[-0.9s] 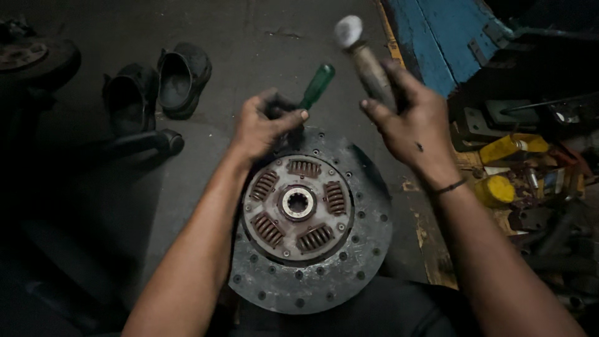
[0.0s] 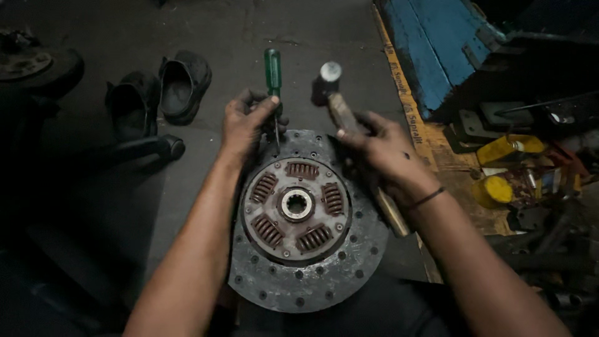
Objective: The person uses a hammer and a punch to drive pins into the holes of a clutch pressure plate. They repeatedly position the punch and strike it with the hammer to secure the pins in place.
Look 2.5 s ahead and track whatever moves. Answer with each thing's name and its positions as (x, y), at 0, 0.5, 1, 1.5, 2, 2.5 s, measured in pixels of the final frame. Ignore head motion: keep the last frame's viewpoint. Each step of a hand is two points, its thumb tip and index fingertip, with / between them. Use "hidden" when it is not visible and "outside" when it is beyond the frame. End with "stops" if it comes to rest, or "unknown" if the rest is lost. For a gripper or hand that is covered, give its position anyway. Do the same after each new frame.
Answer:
wooden-handled ball-peen hammer: (350, 126) (327, 135) (324, 135) stops
green-handled screwdriver (punch): (274, 92) (262, 90) (229, 130) (239, 148) (243, 156) (262, 187)
left hand: (274, 99)/(271, 99) (269, 100)/(265, 90) (244, 136)/(238, 130) (256, 154)/(243, 143) (261, 156)/(253, 152) (278, 175)/(266, 166)
right hand: (342, 137)/(348, 114) (320, 151)/(330, 125) stops

